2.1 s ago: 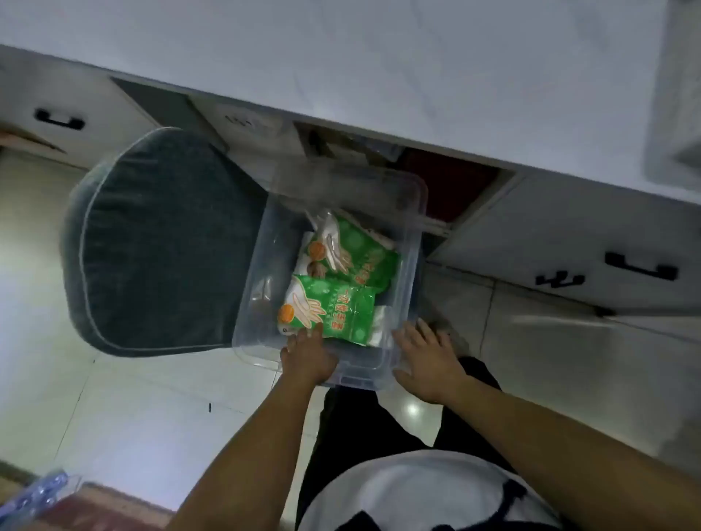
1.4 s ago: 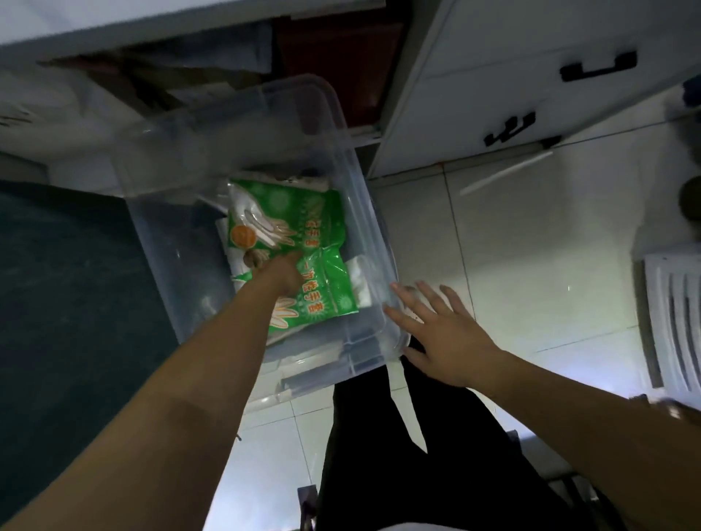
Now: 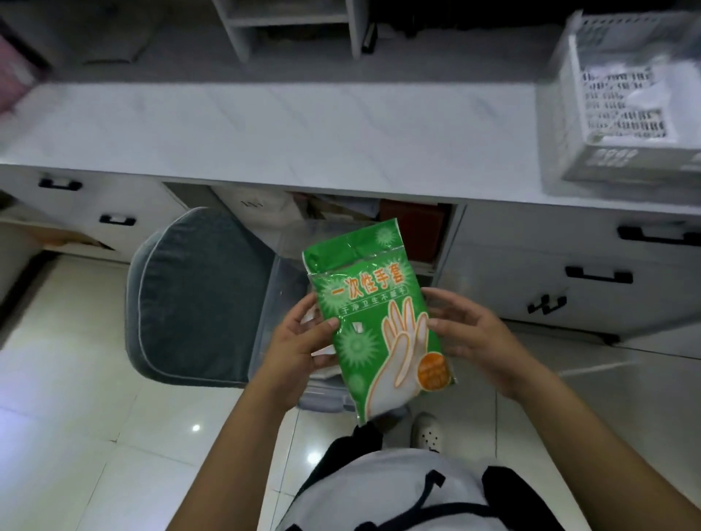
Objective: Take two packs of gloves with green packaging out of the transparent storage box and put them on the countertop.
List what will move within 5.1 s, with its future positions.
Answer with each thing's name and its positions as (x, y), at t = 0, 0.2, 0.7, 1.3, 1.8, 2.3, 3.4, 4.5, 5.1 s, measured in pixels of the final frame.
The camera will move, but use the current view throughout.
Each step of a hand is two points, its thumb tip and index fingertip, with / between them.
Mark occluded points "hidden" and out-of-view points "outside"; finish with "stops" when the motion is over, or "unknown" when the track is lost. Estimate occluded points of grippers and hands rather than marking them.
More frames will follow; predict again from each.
green glove pack: (376, 320) (379, 321) (403, 260) (434, 138) (434, 130) (434, 130) (434, 130) (434, 130) hidden
green glove pack: (349, 291) (349, 291) (349, 291) (349, 291) (349, 291) hidden (345, 297) (330, 184) (445, 97)
left hand: (339, 325)/(331, 295) (335, 330)/(329, 303) (365, 290)/(358, 238) (418, 156)/(407, 117) (436, 143)/(413, 125) (395, 193)/(360, 179) (358, 285)/(360, 282) (324, 210)/(299, 196) (421, 123)/(403, 98)
right hand: (426, 326)/(420, 293) (424, 339)/(422, 294) (431, 282)/(435, 236) (454, 145)/(452, 118) (460, 143)/(456, 114) (440, 149)/(424, 121) (427, 316)/(392, 299) (362, 166)/(344, 130) (460, 98)/(460, 68)

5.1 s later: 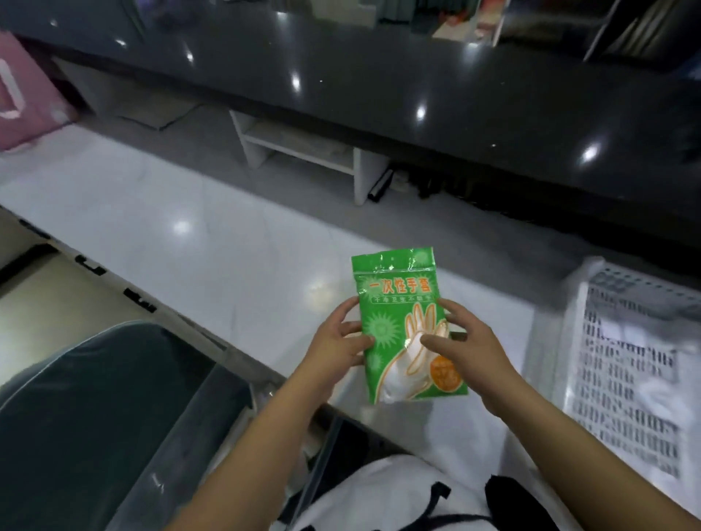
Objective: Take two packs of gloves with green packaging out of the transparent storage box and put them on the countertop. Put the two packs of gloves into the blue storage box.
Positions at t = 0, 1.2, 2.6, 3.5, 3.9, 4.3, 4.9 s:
green glove pack: hidden hidden (692, 525) hidden hidden hidden outside
green glove pack: (405, 325) (423, 320) outside outside outside outside outside
left hand: (370, 344)/(363, 301) (400, 320)/(387, 315) outside outside outside outside outside
right hand: (419, 339)/(433, 296) (393, 356)/(404, 294) outside outside outside outside outside

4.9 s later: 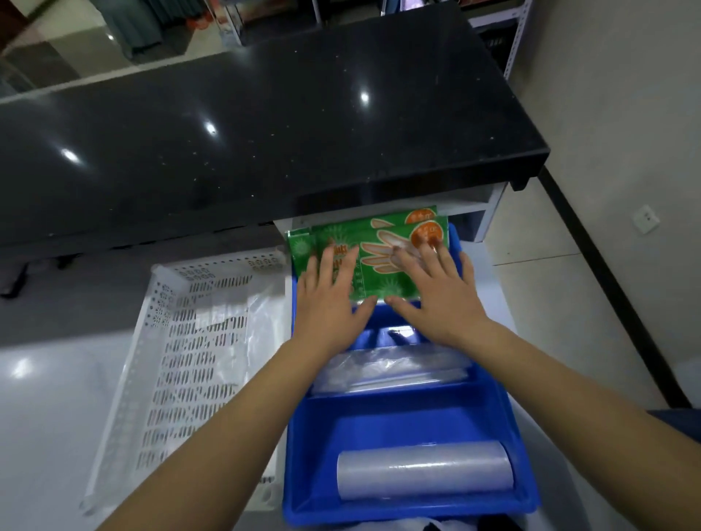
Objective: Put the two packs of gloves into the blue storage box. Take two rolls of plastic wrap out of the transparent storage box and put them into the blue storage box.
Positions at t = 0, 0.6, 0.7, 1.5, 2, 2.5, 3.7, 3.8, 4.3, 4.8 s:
left hand: (372, 295)/(353, 245) (369, 296)/(349, 247) (354, 312)/(327, 262) outside outside outside outside outside outside outside
right hand: (388, 293)/(396, 247) (399, 298)/(404, 247) (397, 319)/(403, 261) outside outside outside outside outside outside outside

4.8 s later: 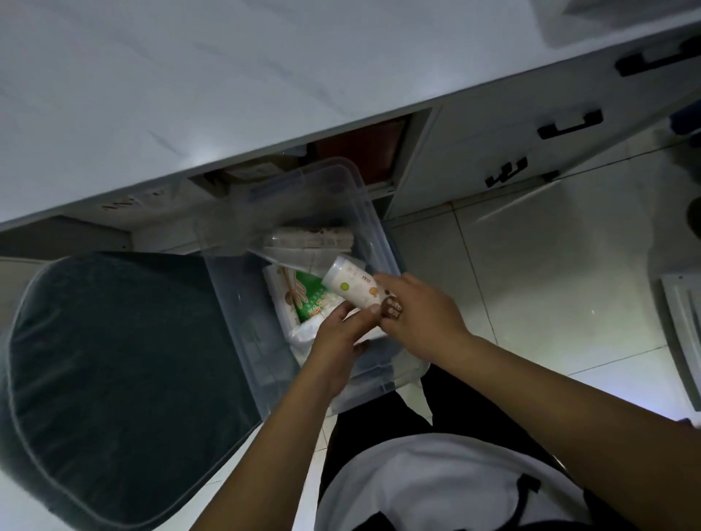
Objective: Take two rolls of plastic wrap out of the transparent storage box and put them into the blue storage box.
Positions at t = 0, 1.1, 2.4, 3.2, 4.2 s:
plastic wrap roll: (369, 293) (410, 312) outside outside outside
plastic wrap roll: (310, 239) (320, 259) outside outside outside
left hand: (379, 309)/(378, 299) (319, 264)/(316, 254) outside outside outside
right hand: (377, 318)/(373, 275) (418, 329)/(410, 296) outside outside outside

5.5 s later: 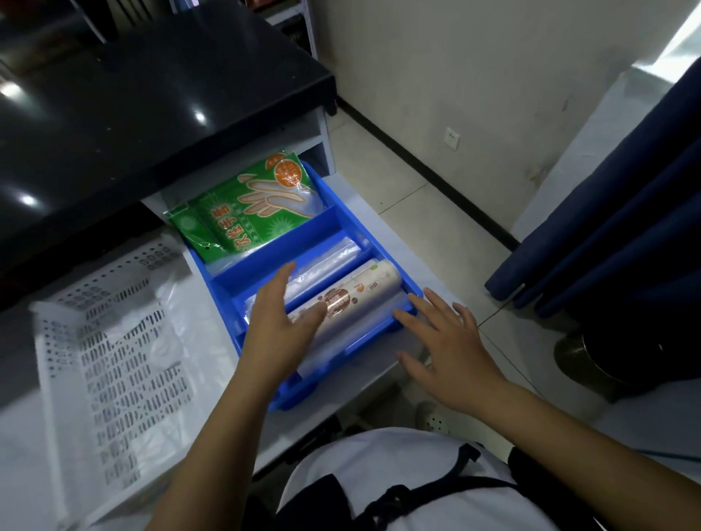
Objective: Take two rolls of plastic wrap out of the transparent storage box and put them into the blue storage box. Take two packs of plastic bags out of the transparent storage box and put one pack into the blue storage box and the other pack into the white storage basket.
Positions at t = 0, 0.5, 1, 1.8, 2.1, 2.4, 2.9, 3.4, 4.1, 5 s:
left hand: (326, 300)/(298, 257) (271, 309)/(283, 315) (273, 307)/(286, 313) (302, 394)/(234, 353) outside outside outside outside outside outside
right hand: (396, 350)/(393, 305) (340, 325)/(332, 284) (338, 323)/(337, 290) (341, 349)/(324, 299) outside/(229, 487) outside outside outside outside outside

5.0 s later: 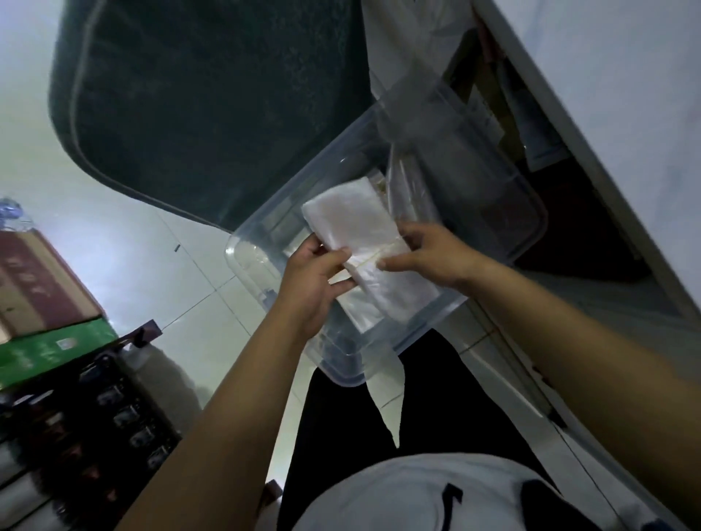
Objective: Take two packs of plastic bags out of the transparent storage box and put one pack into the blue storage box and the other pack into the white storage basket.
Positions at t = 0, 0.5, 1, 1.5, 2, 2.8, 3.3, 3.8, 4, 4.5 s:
banded pack of plastic bags: (369, 251) (416, 225) outside stops
banded pack of plastic bags: (417, 192) (417, 192) (417, 192) (417, 192) (417, 192) (426, 208) (411, 248) (553, 339) (642, 356) outside
left hand: (351, 250)/(348, 232) (378, 177)/(374, 157) outside (581, 76)/outside (402, 249)/(405, 219) (426, 207)/(420, 201) (406, 241)/(409, 236) (578, 335)/(577, 308) (698, 358)/(677, 317) outside
right hand: (377, 264)/(376, 244) (450, 287)/(439, 207) outside outside (391, 338)/(428, 304) (383, 347)/(415, 314) (422, 335)/(461, 309) (612, 396)/(655, 339) outside outside

